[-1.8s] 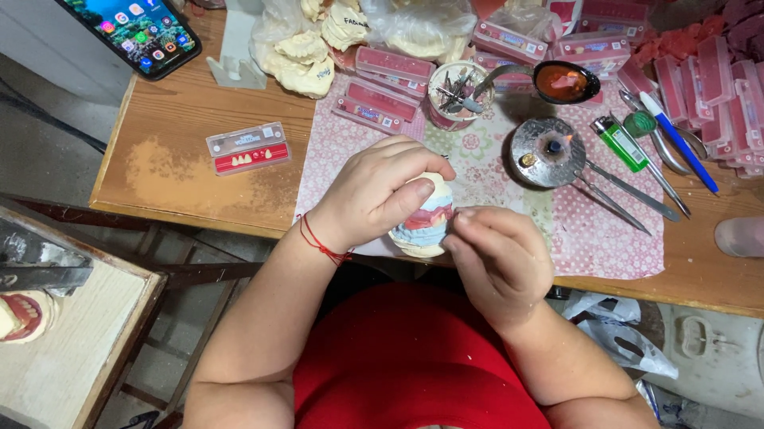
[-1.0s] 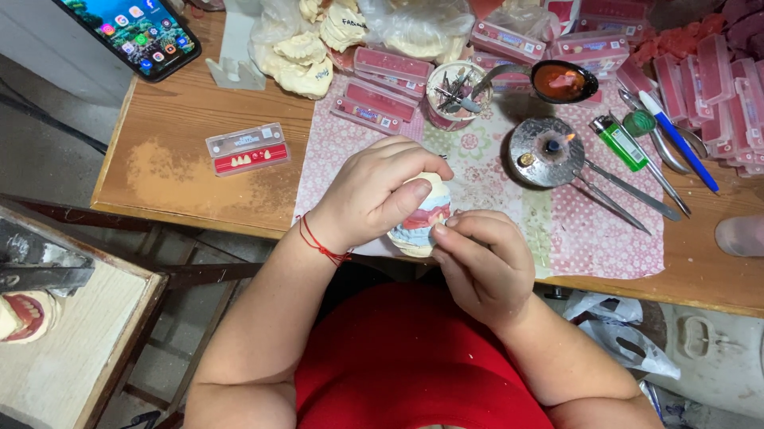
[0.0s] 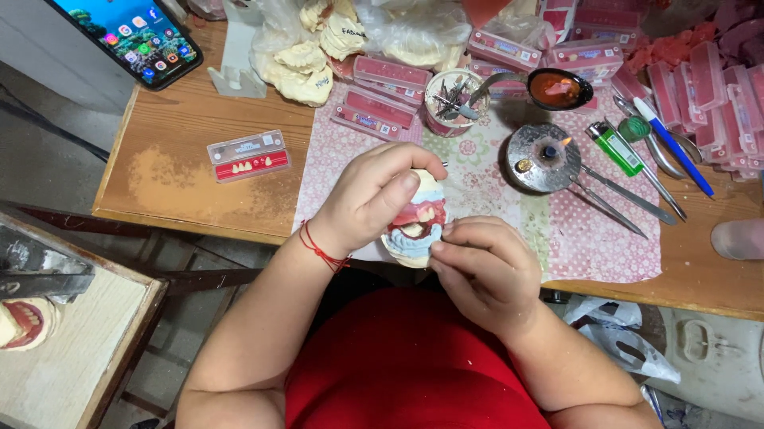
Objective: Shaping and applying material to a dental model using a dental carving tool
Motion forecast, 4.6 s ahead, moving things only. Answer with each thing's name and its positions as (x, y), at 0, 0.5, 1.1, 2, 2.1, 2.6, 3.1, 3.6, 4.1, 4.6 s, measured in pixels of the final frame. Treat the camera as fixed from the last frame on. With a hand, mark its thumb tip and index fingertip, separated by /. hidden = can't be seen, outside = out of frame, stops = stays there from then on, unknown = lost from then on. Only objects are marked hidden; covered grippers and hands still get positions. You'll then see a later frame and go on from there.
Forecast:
left hand: (412, 175)/(441, 174) (421, 196)/(449, 190) (425, 200)/(450, 192) (429, 200)/(453, 189) (429, 201)/(453, 191) (424, 196)/(448, 188) (427, 198)/(451, 188) (426, 197)/(449, 185) (431, 203)/(446, 185) (437, 266)/(440, 188)
right hand: (435, 256)/(435, 248) (438, 241)/(443, 238) (437, 230)/(438, 242) (442, 231)/(443, 236) (441, 231)/(442, 236) (443, 231)/(447, 225) (441, 227)/(443, 226) (441, 226)/(443, 225) (430, 272)/(456, 195) (425, 261)/(454, 201)

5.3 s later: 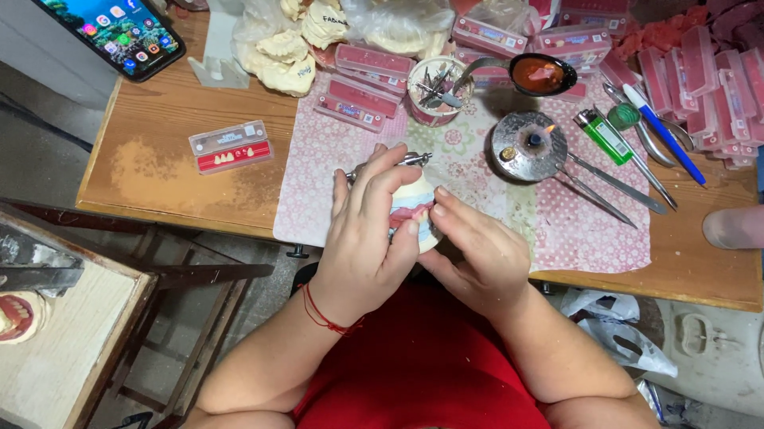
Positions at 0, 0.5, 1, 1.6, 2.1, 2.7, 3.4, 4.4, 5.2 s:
left hand: (412, 225)/(418, 175) (412, 225)/(417, 174) (410, 213)/(418, 183) (416, 207)/(418, 181) (413, 209)/(417, 181) (412, 209)/(417, 180) (426, 278)/(430, 175) (430, 270)/(428, 176) (427, 254)/(427, 178)
right hand: (416, 244)/(432, 211) (413, 243)/(429, 213) (417, 252)/(423, 234) (415, 253)/(422, 233) (414, 252)/(419, 232) (415, 252)/(420, 232) (434, 239)/(435, 216) (434, 235)/(433, 220) (425, 241)/(411, 227)

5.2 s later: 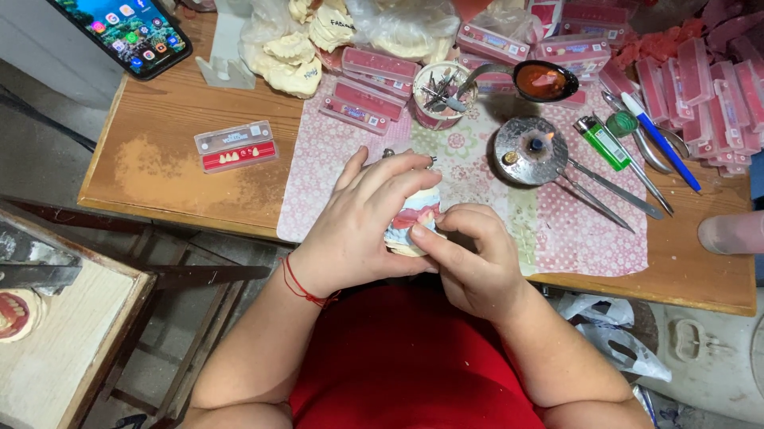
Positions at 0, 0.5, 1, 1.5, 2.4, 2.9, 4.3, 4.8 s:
hinged plaster dental model with pink wax: (413, 217) (406, 215) (409, 217) (424, 205) (466, 207) stops
metal wax carving tool: (597, 204) (580, 190) (594, 200) (627, 181) (593, 182) (614, 174) (623, 121) (623, 146)
left hand: (432, 256)/(434, 180) (350, 194)/(421, 166) (409, 217)/(442, 177) (410, 158)/(434, 161) (410, 146)/(458, 153) (466, 222)/(457, 148) (455, 215)/(460, 160) (452, 217)/(461, 163)
right hand: (430, 242)/(418, 228) (584, 196)/(587, 190) (609, 208)/(591, 200) (602, 169)/(604, 156) (590, 182)/(588, 152) (631, 172)/(602, 156) (645, 111)/(617, 109) (654, 139)/(621, 138)

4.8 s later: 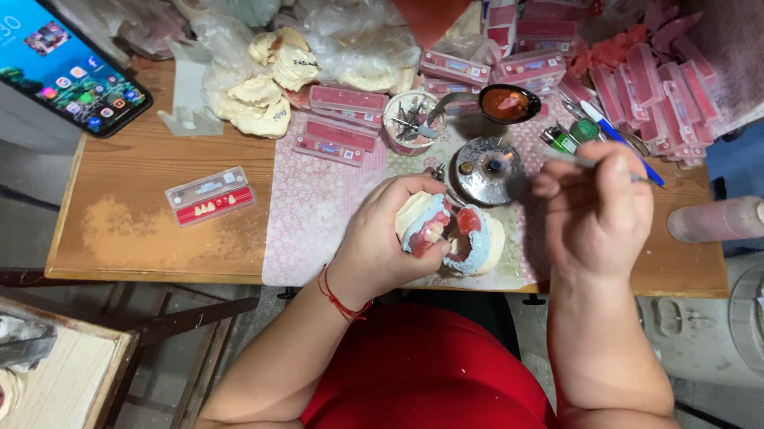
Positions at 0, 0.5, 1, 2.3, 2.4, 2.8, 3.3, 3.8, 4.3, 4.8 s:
metal wax carving tool: (589, 164) (528, 241) (531, 247) (519, 276) (521, 280) (524, 279) (518, 284) (511, 279) (523, 272) (592, 157)
right hand: (616, 155)/(586, 155) (544, 248)/(524, 234) (550, 256)/(532, 241) (526, 288)/(505, 266) (526, 293)/(507, 273) (529, 290)/(513, 267) (521, 288)/(503, 273) (515, 290)/(495, 269) (531, 282)/(512, 262) (588, 155)/(582, 142)

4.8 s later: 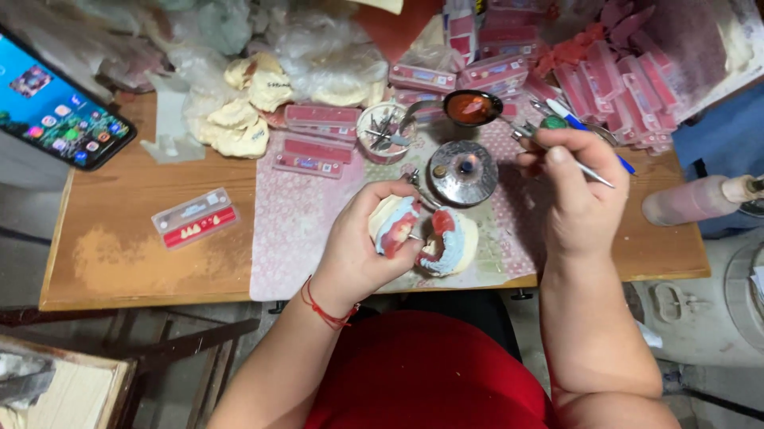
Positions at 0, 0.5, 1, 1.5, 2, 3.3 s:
hinged plaster dental model with pink wax: (421, 232) (418, 231) (419, 239) (419, 238) (405, 233) (398, 228)
metal wax carving tool: (554, 150) (545, 186) (524, 199) (527, 210) (479, 249) (450, 283)
left hand: (415, 244)/(409, 193) (407, 238)/(408, 190) (403, 236)/(407, 193) (407, 231)/(403, 185) (397, 228)/(401, 189) (388, 232)/(398, 190)
right hand: (550, 148)/(543, 137) (552, 188)/(531, 157) (501, 189)/(526, 192) (503, 200)/(520, 197) (421, 235)/(454, 242) (402, 243)/(424, 256)

